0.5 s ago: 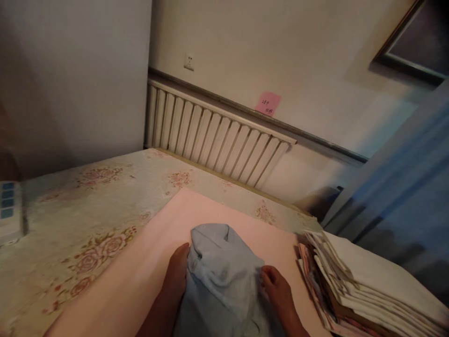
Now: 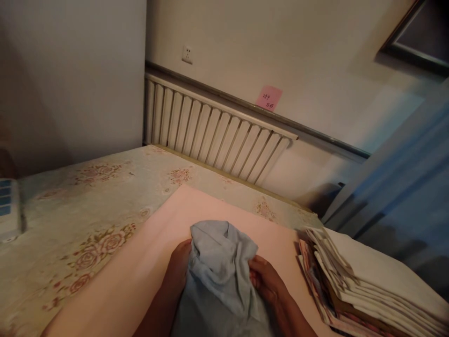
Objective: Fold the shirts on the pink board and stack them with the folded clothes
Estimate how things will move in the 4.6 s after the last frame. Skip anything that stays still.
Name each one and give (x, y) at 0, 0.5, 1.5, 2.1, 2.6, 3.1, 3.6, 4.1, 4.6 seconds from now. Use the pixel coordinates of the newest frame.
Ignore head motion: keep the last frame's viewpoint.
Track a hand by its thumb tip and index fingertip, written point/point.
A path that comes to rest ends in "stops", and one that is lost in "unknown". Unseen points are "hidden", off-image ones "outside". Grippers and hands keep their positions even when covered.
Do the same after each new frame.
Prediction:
light blue shirt: (220, 281) (219, 281) (223, 287) (244, 267) (244, 269) (253, 284) (262, 324) (271, 333) (263, 295)
left hand: (197, 246)/(199, 243) (196, 244)/(200, 242) (220, 261)/(228, 252) (211, 250)/(213, 247) (218, 274)/(217, 273) (209, 312)/(212, 307) outside outside/(226, 314) (291, 297)/(294, 281)
right hand: (247, 261)/(246, 263) (249, 253)/(244, 253) (224, 258)/(223, 250) (271, 238)/(272, 237) (290, 281)/(293, 290) (314, 334)/outside outside outside (321, 330)/(316, 332)

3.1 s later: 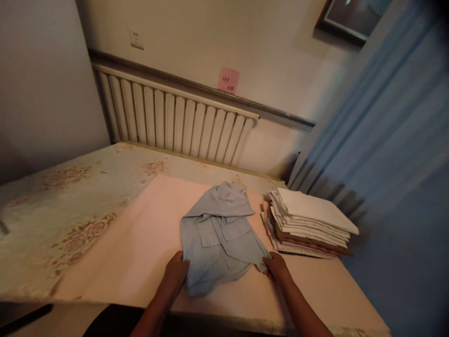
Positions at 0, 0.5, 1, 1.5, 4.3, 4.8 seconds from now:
light blue shirt: (220, 238) (225, 258) (229, 261) (226, 242) (220, 254) (221, 256)
left hand: (186, 261)/(189, 258) (177, 281)/(179, 281) (196, 267)/(196, 256) (247, 239)/(250, 229) unknown
right hand: (264, 259)/(265, 261) (278, 291)/(276, 291) (276, 262)/(273, 266) (270, 255)/(266, 257) (267, 270)/(271, 283) (281, 303)/(281, 306)

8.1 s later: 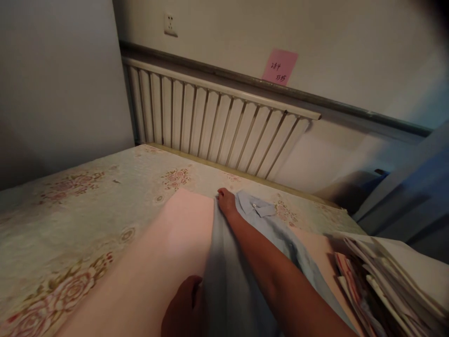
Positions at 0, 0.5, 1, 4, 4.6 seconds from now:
light blue shirt: (247, 275) (256, 278) (256, 279) outside outside
left hand: (202, 283)/(204, 285) (201, 282)/(204, 284) (202, 282)/(202, 281) outside outside
right hand: (222, 194)/(218, 191) (271, 209)/(270, 207) (296, 213)/(297, 213) outside outside

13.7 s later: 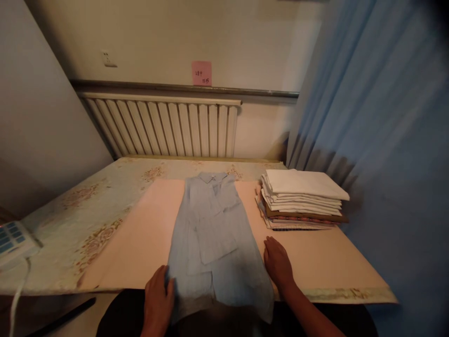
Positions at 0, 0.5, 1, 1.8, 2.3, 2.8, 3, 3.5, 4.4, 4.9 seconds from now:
light blue shirt: (216, 243) (216, 243) (215, 247) (216, 262) (215, 248) (212, 220) stops
left hand: (170, 277)/(168, 267) (170, 291)/(162, 282) (168, 289)/(160, 285) unknown
right hand: (267, 249)/(264, 241) (265, 246)/(262, 239) (255, 248)/(254, 251) (283, 308)/(273, 304) (272, 258)/(263, 258) (242, 211)/(240, 211) (223, 238)/(220, 226) (230, 249)/(229, 234) (240, 245)/(240, 233) (240, 245)/(240, 234)

